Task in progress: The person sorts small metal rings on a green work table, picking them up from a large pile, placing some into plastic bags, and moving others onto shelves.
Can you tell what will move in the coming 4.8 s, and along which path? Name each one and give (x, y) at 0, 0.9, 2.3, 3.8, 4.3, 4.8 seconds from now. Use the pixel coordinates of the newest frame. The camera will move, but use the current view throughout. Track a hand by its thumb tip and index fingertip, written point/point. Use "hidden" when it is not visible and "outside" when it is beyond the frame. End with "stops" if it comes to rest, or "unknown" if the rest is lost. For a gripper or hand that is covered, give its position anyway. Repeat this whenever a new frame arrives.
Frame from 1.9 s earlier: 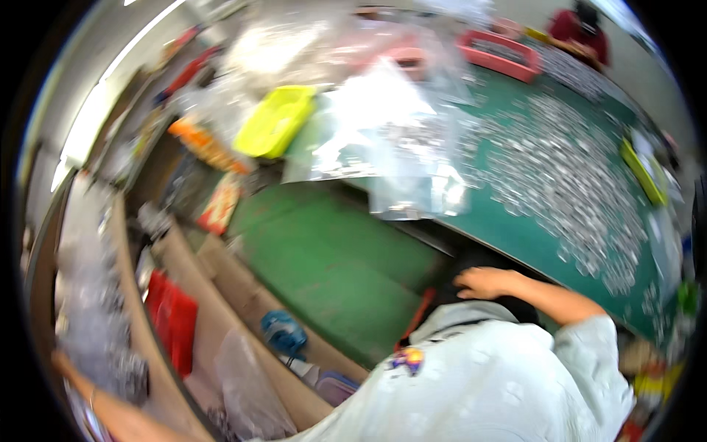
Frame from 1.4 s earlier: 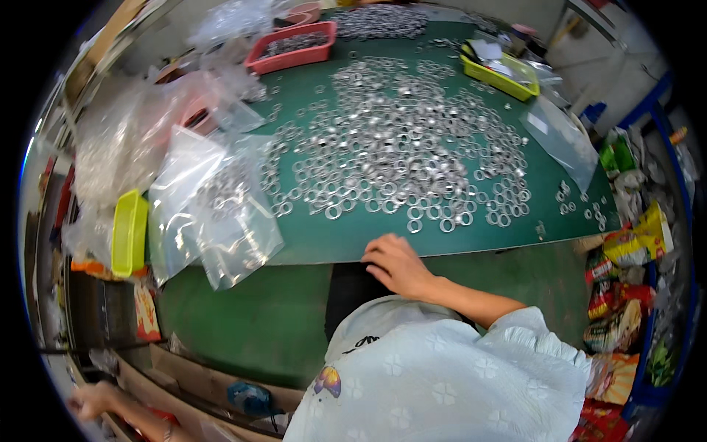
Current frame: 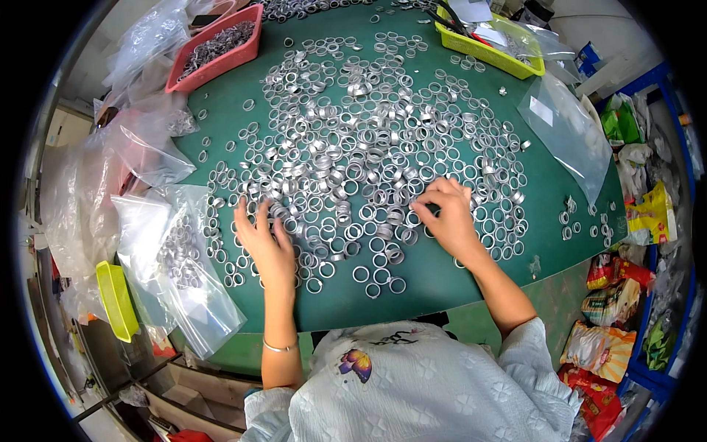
handful of silver metal rings: hidden (376, 273) (352, 286) (355, 296) (358, 300) (340, 282)
left hand: (277, 222)/(270, 202) (363, 249)/(388, 244) (357, 266)/(371, 256) (362, 279)/(371, 257) (364, 282)/(372, 259) (338, 260)/(350, 252)
right hand: (416, 209)/(420, 206) (393, 208)/(391, 203) (373, 219)/(367, 203) (370, 246)/(359, 230) (329, 164)/(332, 160) (322, 168)/(323, 165)

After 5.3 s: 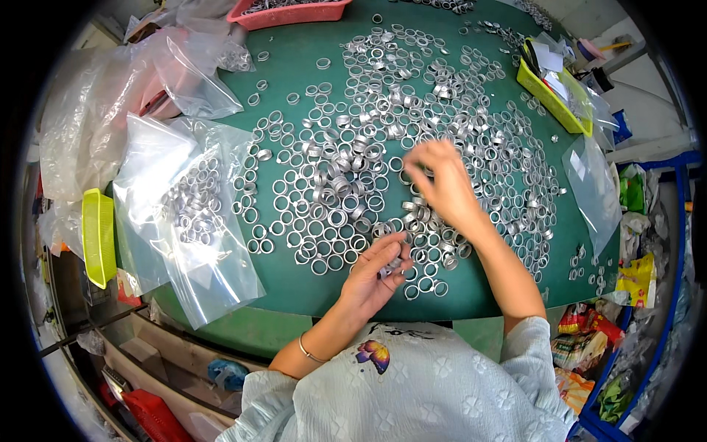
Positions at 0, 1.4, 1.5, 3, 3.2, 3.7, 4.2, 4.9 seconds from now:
handful of silver metal rings: (390, 266) (396, 264) (398, 266) (437, 255) (425, 235) (410, 228) (424, 234) (429, 245)
left hand: (380, 240)/(402, 240) (390, 236)/(408, 234) (393, 236)/(412, 234) (448, 230)/(456, 248) (424, 210)/(443, 216) (407, 201)/(422, 205) (420, 215)/(433, 211) (430, 225)/(444, 223)
right hand: (411, 176)/(411, 173) (425, 154)/(428, 149) (423, 153)/(426, 149) (418, 143)/(421, 135) (430, 160)/(433, 157) (424, 121)/(422, 107) (388, 122)/(392, 92) (420, 135)/(418, 137)

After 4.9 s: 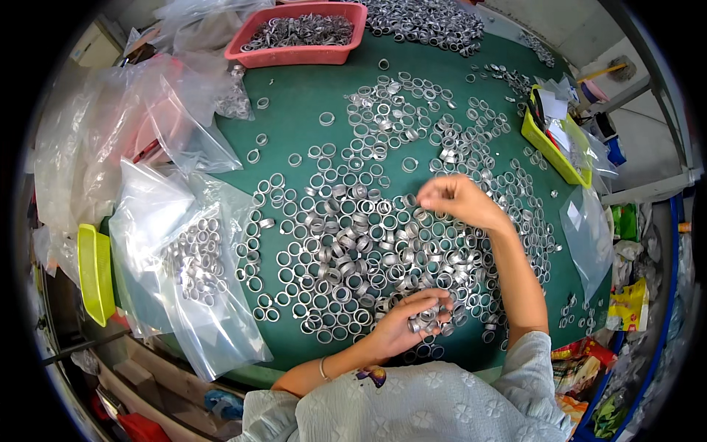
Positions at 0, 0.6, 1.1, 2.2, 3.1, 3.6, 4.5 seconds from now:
handful of silver metal rings: (429, 319) (429, 318) (417, 321) (421, 308) (417, 319) stops
silver metal ring: hidden hidden hidden (434, 155) (445, 202) (439, 234) hidden
left hand: (431, 300)/(444, 298) (431, 306)/(444, 291) (425, 299)/(434, 300) (409, 280)/(437, 285) (423, 300)/(434, 292) unknown
right hand: (425, 210)/(423, 210) (485, 166)/(489, 164) (490, 162)/(496, 146) (437, 159)/(440, 154) (445, 201)/(443, 201) (439, 235)/(435, 232) (467, 255)/(462, 250)

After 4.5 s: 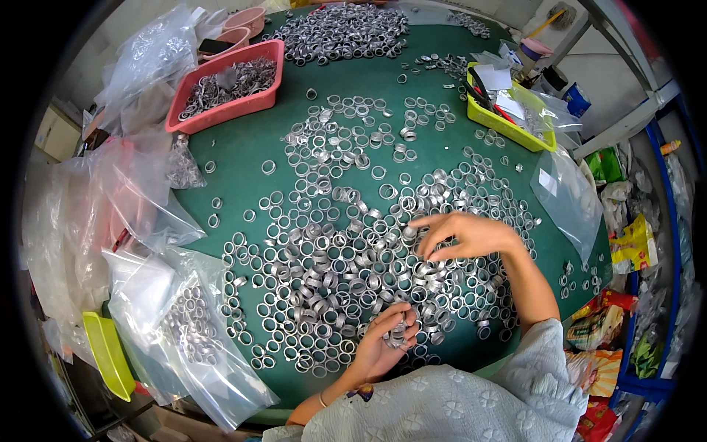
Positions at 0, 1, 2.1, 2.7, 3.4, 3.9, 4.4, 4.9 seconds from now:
handful of silver metal rings: (397, 334) (397, 335) (405, 332) (405, 333) (409, 332) (410, 332) stops
left hand: (398, 318)/(407, 306) (399, 318)/(407, 307) (393, 322)/(408, 313) (396, 322)/(407, 313) (405, 324)/(415, 314) (406, 323)/(418, 312) stops
right hand: (434, 264)/(428, 259) (420, 223)/(423, 212) (413, 109)/(424, 97) (391, 215)/(380, 212) (350, 209)/(339, 193) (325, 163)/(317, 136) (359, 263)/(335, 244) (335, 170)/(339, 161)

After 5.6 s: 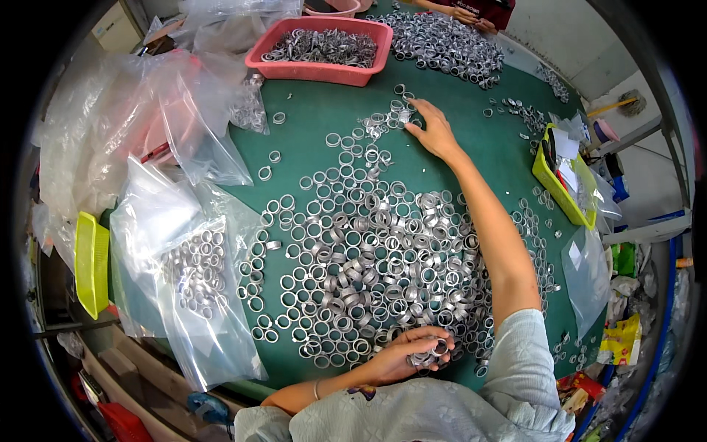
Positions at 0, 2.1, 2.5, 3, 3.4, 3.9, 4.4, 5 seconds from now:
silver metal ring with flashing: (405, 115) (467, 155) (449, 101) (409, 95) (411, 93) (412, 89) stops
right hand: (408, 125)/(413, 101) (474, 149)/(466, 149) (441, 108)/(446, 96) (411, 102)/(420, 91) (410, 98)/(417, 93) (410, 100)/(412, 95) (406, 106)/(408, 97) (371, 249)/(361, 219)

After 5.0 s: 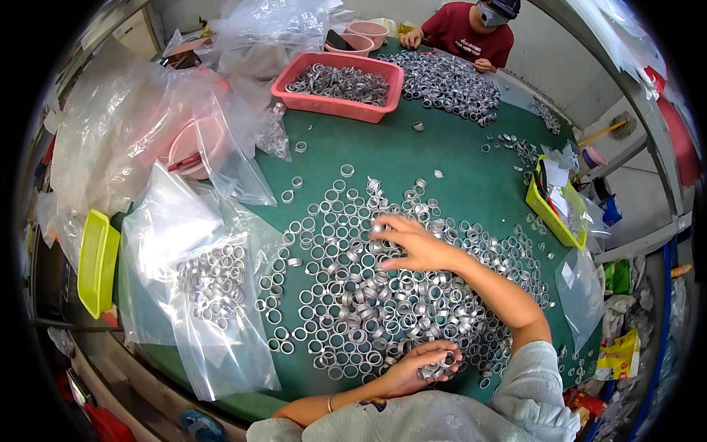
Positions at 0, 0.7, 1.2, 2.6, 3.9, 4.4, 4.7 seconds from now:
handful of silver metal rings: (437, 366) (433, 361) (437, 361) (411, 337) (412, 342) stops
silver metal ring with flashing: (418, 126) (418, 126) (418, 126) (418, 126) (463, 130) (417, 125) (410, 134)
left hand: (442, 354)/(455, 347) (439, 347)/(453, 340) (440, 346)/(454, 339) (405, 322)/(417, 314) (408, 330)/(418, 320) stops
right hand: (383, 269)/(374, 242) (348, 185)/(340, 180) (353, 188)/(349, 177) (418, 140)/(418, 131) (466, 128)/(463, 128) (422, 125)/(421, 127) (417, 132)/(420, 129)

